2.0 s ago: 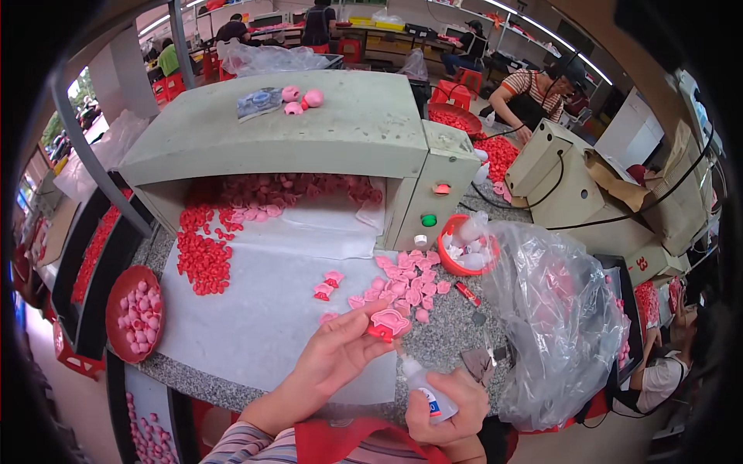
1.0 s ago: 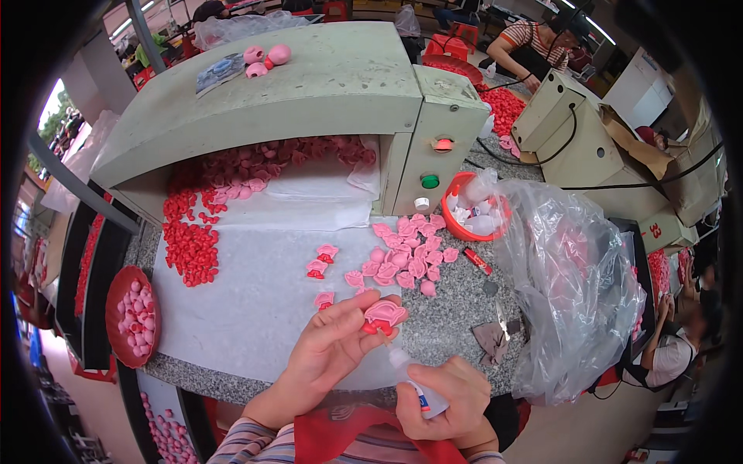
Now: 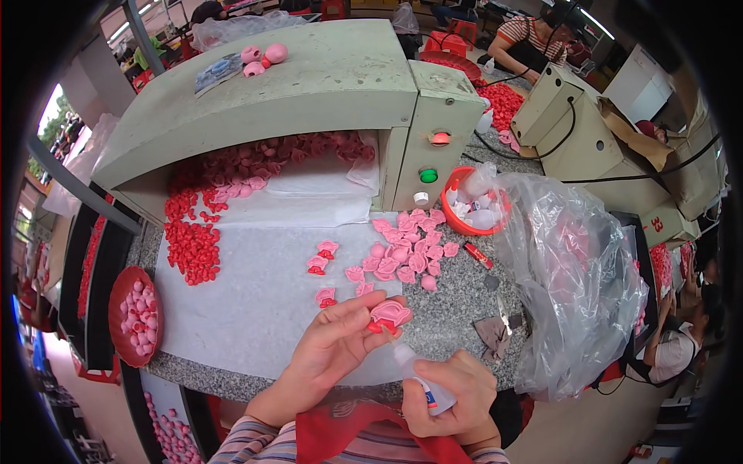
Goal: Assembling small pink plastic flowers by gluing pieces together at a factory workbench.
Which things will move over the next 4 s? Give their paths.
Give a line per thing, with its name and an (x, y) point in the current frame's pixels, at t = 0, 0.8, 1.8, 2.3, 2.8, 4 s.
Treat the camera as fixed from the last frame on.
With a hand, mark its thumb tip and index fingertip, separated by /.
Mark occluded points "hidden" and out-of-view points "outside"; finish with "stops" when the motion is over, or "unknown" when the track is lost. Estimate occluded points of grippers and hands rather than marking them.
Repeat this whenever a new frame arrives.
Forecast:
small white glue bottle: (423, 380) (423, 380) (426, 374) (435, 372) stops
left hand: (360, 310)/(383, 290) (361, 310)/(384, 291) (357, 314)/(376, 291) (353, 319)/(371, 293) (349, 316)/(367, 290) (348, 316)/(364, 290)
right hand: (409, 376)/(424, 360) (408, 376)/(421, 360) (412, 368)/(427, 353) (418, 366)/(436, 350) (424, 364)/(442, 348) (428, 364)/(445, 348)

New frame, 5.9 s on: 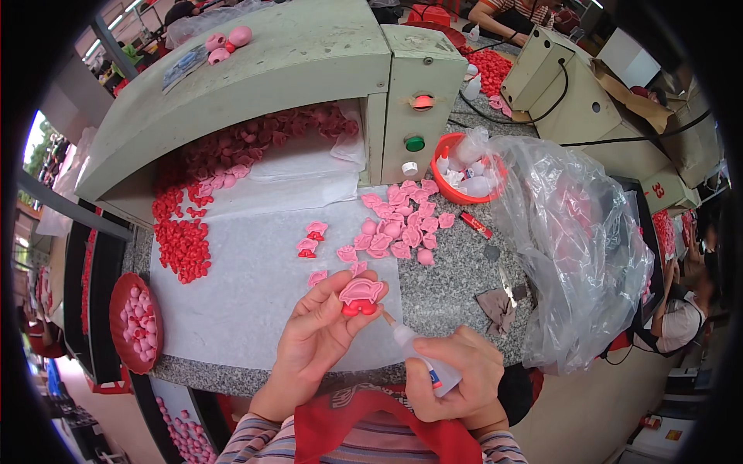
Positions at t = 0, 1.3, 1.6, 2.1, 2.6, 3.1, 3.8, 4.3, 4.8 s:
small white glue bottle: (426, 361) (420, 370) (420, 369) (417, 372) (415, 368) (455, 337) (485, 253) stops
rounded pink plastic half-shell: hidden hidden hidden hidden hidden hidden hidden (415, 286) (431, 305)
right hand: (411, 355)/(424, 337) (414, 367)/(417, 350) (411, 367)/(414, 350) (408, 370)/(412, 351) (406, 368)/(409, 349) (451, 333)/(462, 302) (437, 259)/(443, 244) (416, 288)/(421, 280) (431, 308)/(429, 296)

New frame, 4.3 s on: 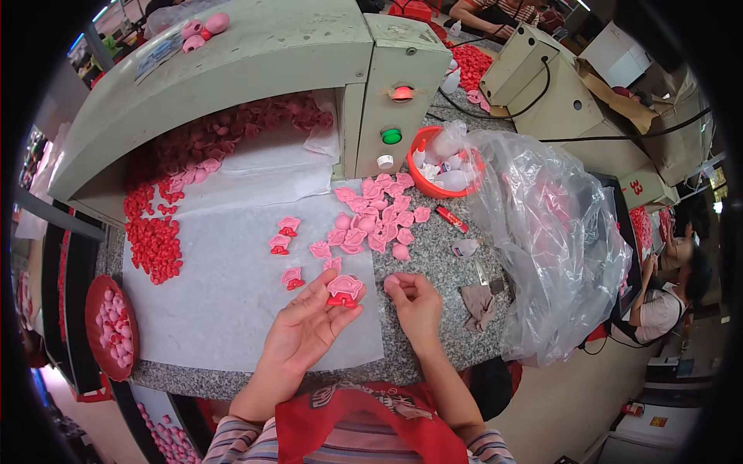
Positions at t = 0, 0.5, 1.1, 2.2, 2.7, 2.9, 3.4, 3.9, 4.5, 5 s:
pink toy half-shell with red feet: (344, 290) (344, 295) (361, 310) (371, 333) (379, 339) (380, 341) (373, 338) (370, 341) stops
rounded pink plastic half-shell: (392, 282) (408, 301) (396, 307) (380, 330) (383, 336) (383, 338) (376, 335) (373, 340) stops
left hand: (318, 289)/(331, 269) (318, 292)/(334, 274) (339, 305)/(356, 289) (368, 346)/(379, 312) (372, 351)/(384, 324) (372, 352)/(383, 328) (367, 350)/(377, 329) (365, 352)/(373, 334) (353, 355)/(363, 332) (353, 348)/(363, 329)
right hand: (393, 284)/(398, 275) (409, 304)/(406, 292) (395, 319)/(404, 297) (379, 343)/(388, 328) (379, 347)/(389, 344) (379, 349)/(387, 346) (376, 353)/(379, 348) (371, 354)/(376, 353) (369, 364)/(380, 335) (371, 356)/(382, 335)

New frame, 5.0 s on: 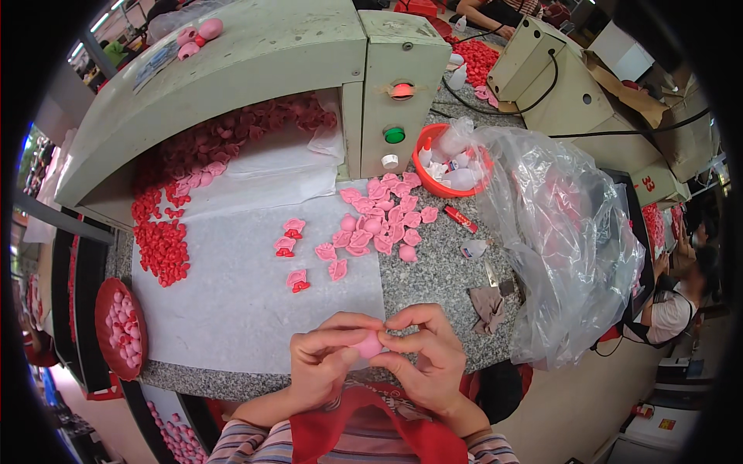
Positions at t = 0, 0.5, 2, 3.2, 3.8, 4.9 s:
pink toy half-shell with red feet: (367, 346) (369, 341) (361, 333) (387, 341) (384, 342) (348, 343)
rounded pink plastic half-shell: (369, 345) (371, 339) (363, 332) (382, 336) (378, 341) (348, 338)
left hand: (353, 353)/(362, 334) (360, 353)/(366, 329) (337, 330)/(349, 312) (368, 351)/(385, 333) (369, 347)/(385, 330) (346, 357)/(351, 327)
right hand: (372, 361)/(382, 341) (375, 353)/(386, 334) (357, 346)/(382, 337) (401, 316)/(367, 309) (387, 316)/(365, 313) (356, 347)/(363, 335)

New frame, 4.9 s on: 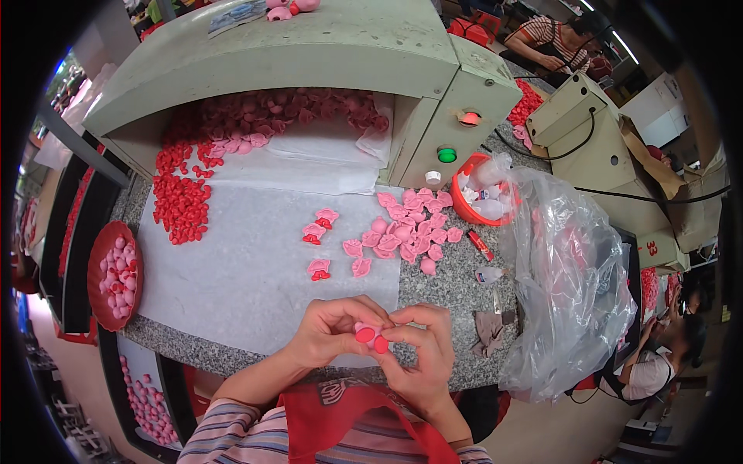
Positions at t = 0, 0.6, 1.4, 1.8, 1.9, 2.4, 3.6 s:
left hand: (367, 349)/(376, 322) (342, 327)/(374, 311) (345, 356)/(365, 318) (361, 351)/(369, 325) (361, 352)/(369, 325) (364, 355)/(369, 328) (367, 359)/(371, 333)
right hand: (374, 342)/(389, 331) (366, 341)/(391, 338) (364, 350)/(380, 340) (367, 351)/(387, 339) (368, 350)/(386, 340) (369, 351)/(379, 344) (336, 374)/(363, 292)

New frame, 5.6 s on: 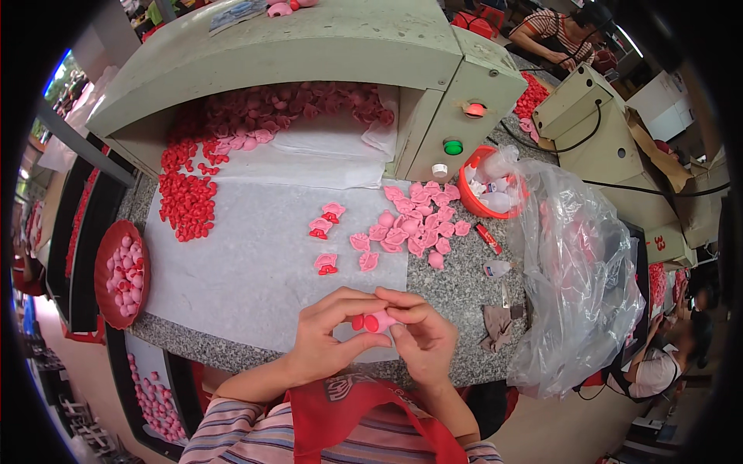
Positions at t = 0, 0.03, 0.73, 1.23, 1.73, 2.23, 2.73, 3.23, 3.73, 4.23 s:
pink toy half-shell with red feet: (373, 321) (373, 319) (373, 286) (372, 287) (374, 316) (369, 332) (132, 251) hidden hidden hidden
small white glue bottle: (497, 268) (497, 268) (497, 268) (497, 268) (497, 268) (497, 268) (497, 268) (497, 268) (492, 282) (444, 373)
rounded pink plastic half-shell: (382, 320) (381, 318) (375, 291) (373, 291) (376, 322) (367, 330) (134, 250) hidden hidden hidden
pink toy half-shell with red feet: (319, 227) (319, 227) (319, 227) (319, 227) (319, 227) (319, 227) (319, 227) (317, 226) (400, 300) (387, 309)
left hand: (384, 341)/(379, 306) (386, 340)/(380, 303) (354, 286)/(378, 279) (347, 277)/(381, 278) (380, 335)/(383, 298) (373, 346)/(375, 316) (140, 235)/(129, 228) (318, 222)/(316, 222) (377, 284)/(398, 277) (364, 294)/(391, 286)
right hand: (389, 327)/(388, 317) (390, 324)/(389, 313) (399, 316)/(398, 307) (400, 312)/(400, 300) (375, 344)/(404, 274) (334, 357)/(360, 274) (379, 310)/(388, 281) (487, 300)/(501, 287) (484, 281)/(493, 278) (434, 373)/(452, 347)

